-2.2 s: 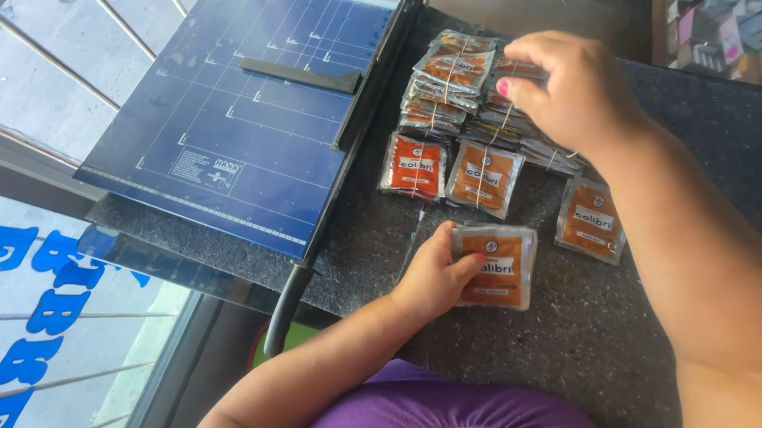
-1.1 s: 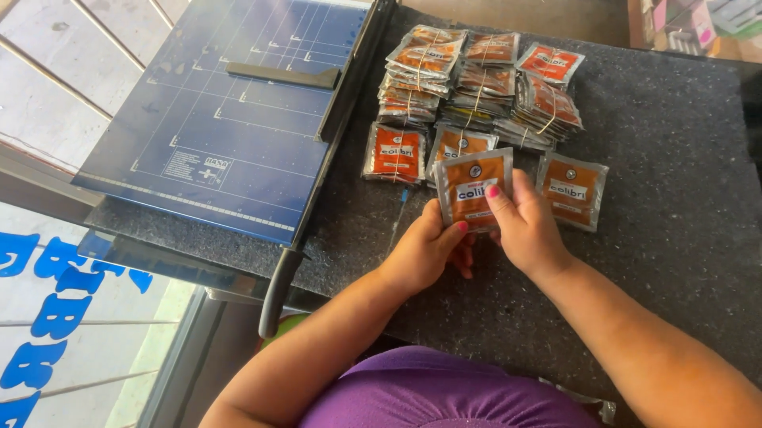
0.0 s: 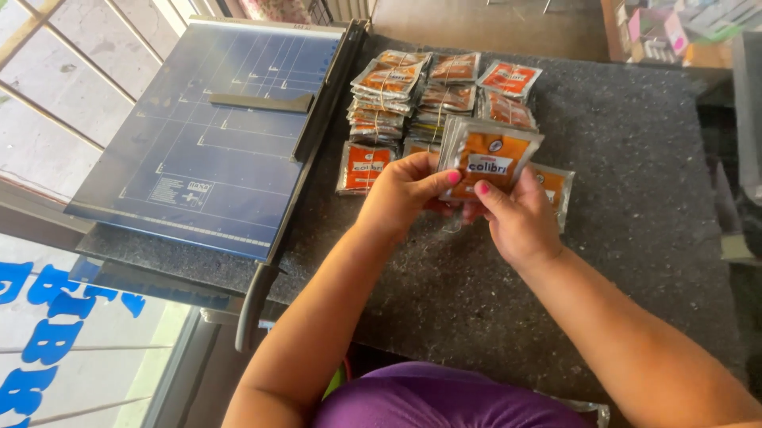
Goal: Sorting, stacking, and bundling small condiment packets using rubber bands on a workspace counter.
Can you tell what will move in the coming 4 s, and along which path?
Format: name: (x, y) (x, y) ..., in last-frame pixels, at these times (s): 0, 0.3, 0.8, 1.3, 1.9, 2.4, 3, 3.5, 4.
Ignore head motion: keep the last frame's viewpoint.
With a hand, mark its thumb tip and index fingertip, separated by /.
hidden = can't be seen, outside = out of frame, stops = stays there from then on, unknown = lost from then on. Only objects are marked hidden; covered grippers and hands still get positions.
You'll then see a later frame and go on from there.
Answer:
orange Colibri packet stack: (488, 162) (482, 159) (484, 173) (508, 157) (498, 167) (517, 154) (501, 172) (474, 184) (470, 191)
left hand: (458, 175)/(455, 177) (459, 179)/(464, 172) (464, 193)/(465, 178) (453, 183)/(459, 163) (460, 195)/(453, 167) (446, 174)/(452, 156) (459, 183)/(471, 162) (475, 192)/(475, 176) (470, 190)/(462, 174)
right hand: (472, 183)/(481, 171) (477, 179)/(488, 165) (494, 176)/(505, 184) (576, 141)/(571, 145) (532, 163)/(533, 163) (563, 138)/(561, 137) (515, 167)/(519, 166) (480, 190)/(511, 156) (459, 204)/(490, 180)

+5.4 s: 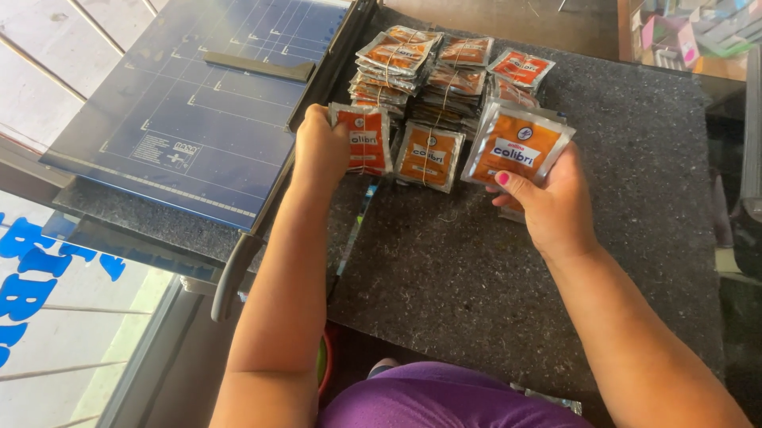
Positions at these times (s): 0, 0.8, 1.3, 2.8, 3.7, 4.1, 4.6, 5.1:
orange Colibri packet stack: (517, 149) (592, 118) (648, 105) (600, 126) (590, 130) (660, 109) (552, 193) (559, 195)
red banded packet bundle: (361, 139) (395, 146) (361, 143) (352, 149) stops
loose orange Colibri packet stack: (512, 208) (512, 208) (512, 208) (538, 184) (543, 201) (511, 187) (504, 189) (505, 196)
left hand: (346, 130)/(336, 125) (378, 131)/(380, 128) (340, 124)/(335, 117) (513, 207)/(510, 188) (513, 199)/(512, 194) (486, 177)/(482, 144) (483, 175)/(491, 152) (495, 183)/(500, 172)
right hand: (499, 170)/(533, 146) (564, 144)/(600, 103) (609, 132)/(638, 104) (568, 148)/(593, 128) (568, 154)/(578, 135) (621, 137)/(637, 115) (542, 211)/(572, 189) outside

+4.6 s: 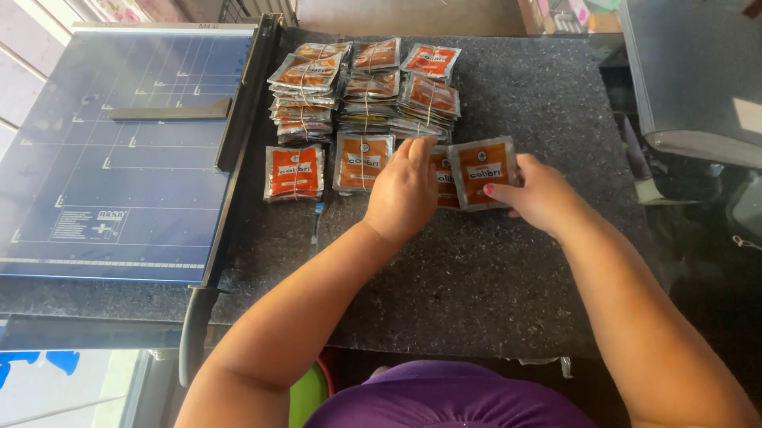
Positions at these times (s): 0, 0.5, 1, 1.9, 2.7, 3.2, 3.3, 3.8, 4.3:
orange Colibri packet stack: (483, 174) (490, 173) (490, 173) (490, 173) (485, 175) (478, 162) (474, 161) (473, 176) (474, 182)
loose orange Colibri packet stack: (443, 178) (447, 185) (432, 162) stops
thin rubber band: hidden (738, 246) (579, 209) (490, 191) (511, 174) (497, 171) (502, 169) (497, 179) (475, 182)
left hand: (423, 169)/(424, 146) (435, 174)/(437, 162) (477, 209)/(482, 184) (475, 190)/(468, 201) (461, 175)/(447, 162) (470, 192)/(464, 156) (451, 184)/(452, 151) (468, 183)/(459, 161) (463, 185)/(453, 170)
right hand: (484, 189)/(506, 162) (746, 264)/(741, 239) (599, 221)/(593, 214) (527, 174)/(525, 163) (502, 192)/(513, 172) (479, 186)/(498, 162) (482, 183)/(509, 154) (456, 191)/(508, 150) (499, 163)/(504, 144)

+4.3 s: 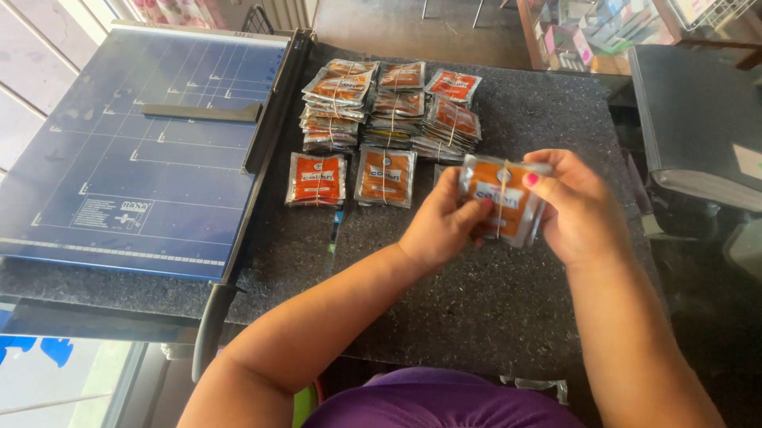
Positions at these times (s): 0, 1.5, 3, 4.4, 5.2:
orange Colibri packet stack: (501, 199) (335, 155) (318, 166) (303, 151) (303, 151)
loose orange Colibri packet stack: (443, 176) (472, 205) (402, 167) (376, 159) (378, 166)
thin rubber band: (501, 199) hidden hidden (309, 166) (309, 166)
left hand: (489, 200)/(479, 186) (319, 139)/(296, 141) (325, 199)/(308, 157) (402, 209)/(424, 193) (395, 213)/(407, 156)
right hand: (528, 182)/(532, 165) (494, 219)/(496, 208) (416, 161)/(412, 149) (502, 161)/(506, 149) (420, 173)/(420, 171)

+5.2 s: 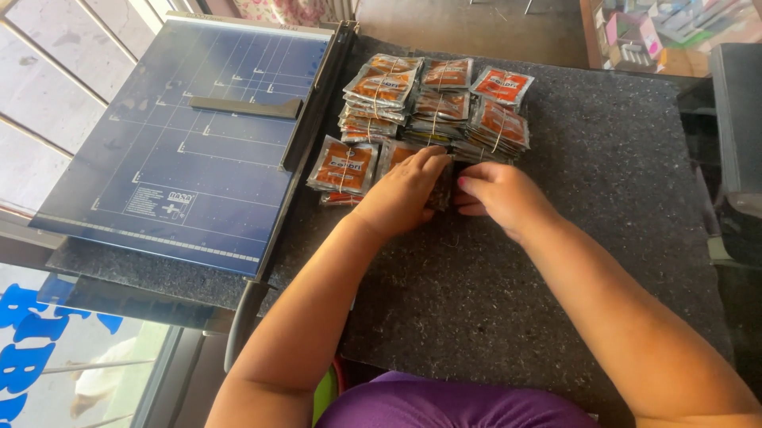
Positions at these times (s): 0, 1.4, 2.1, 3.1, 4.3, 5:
orange Colibri packet stack: (344, 165) (344, 165) (344, 165) (344, 165) (445, 101) (445, 58)
red banded packet bundle: (341, 197) (341, 197) (341, 197) (341, 197) (439, 137) (440, 79)
loose orange Colibri packet stack: (414, 169) (424, 127) (385, 122) (283, 99) (288, 105) (321, 108)
orange banded packet bundle: hidden (493, 157) (567, 87) (508, 81) stops
thin rubber band: (345, 166) (345, 166) (345, 166) (345, 166) (453, 98) (453, 59)
left hand: (429, 220)/(446, 161) (408, 143)/(412, 137) (378, 131)/(390, 129) (277, 110)/(279, 110) (280, 120)/(285, 114) (313, 119)/(316, 116)
right hand: (459, 180)/(458, 177) (521, 128)/(519, 126) (590, 79)/(600, 75) (384, 161)/(391, 170) (460, 93)/(464, 87) (470, 51)/(469, 28)

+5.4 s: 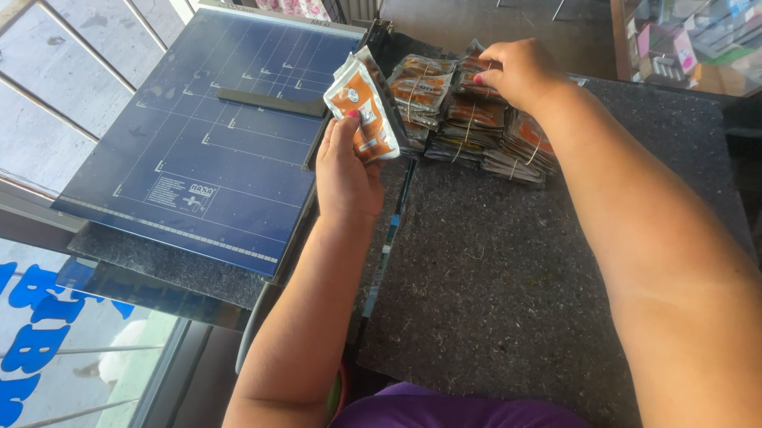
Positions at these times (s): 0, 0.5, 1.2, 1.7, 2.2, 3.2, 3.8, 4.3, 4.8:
orange Colibri packet stack: (479, 67) (480, 98) stops
red banded packet bundle: (476, 83) (494, 63) stops
loose orange Colibri packet stack: (363, 109) (366, 114) (385, 114) (390, 120) (422, 143) (478, 186) (472, 182) (342, 268) (329, 282)
dark speckled mat: (563, 244) (563, 244) (563, 244) (564, 246) (569, 253) (555, 245) (550, 242) (571, 259) (543, 277)
left hand: (355, 118)/(360, 114) (359, 120)/(365, 117) (375, 121)/(378, 118) (383, 124)/(382, 130) (418, 141)/(411, 132) (471, 182)/(451, 178) (465, 182)/(446, 173) (334, 262)/(335, 248) (324, 285)/(330, 267)
right hand: (477, 78)/(481, 63) (473, 120)/(491, 125) (443, 227)/(439, 180) (397, 274)/(414, 204) (401, 284)/(414, 205) (554, 92)/(564, 96) (566, 96)/(572, 98) (428, 264)/(428, 259) (369, 313)/(370, 277)

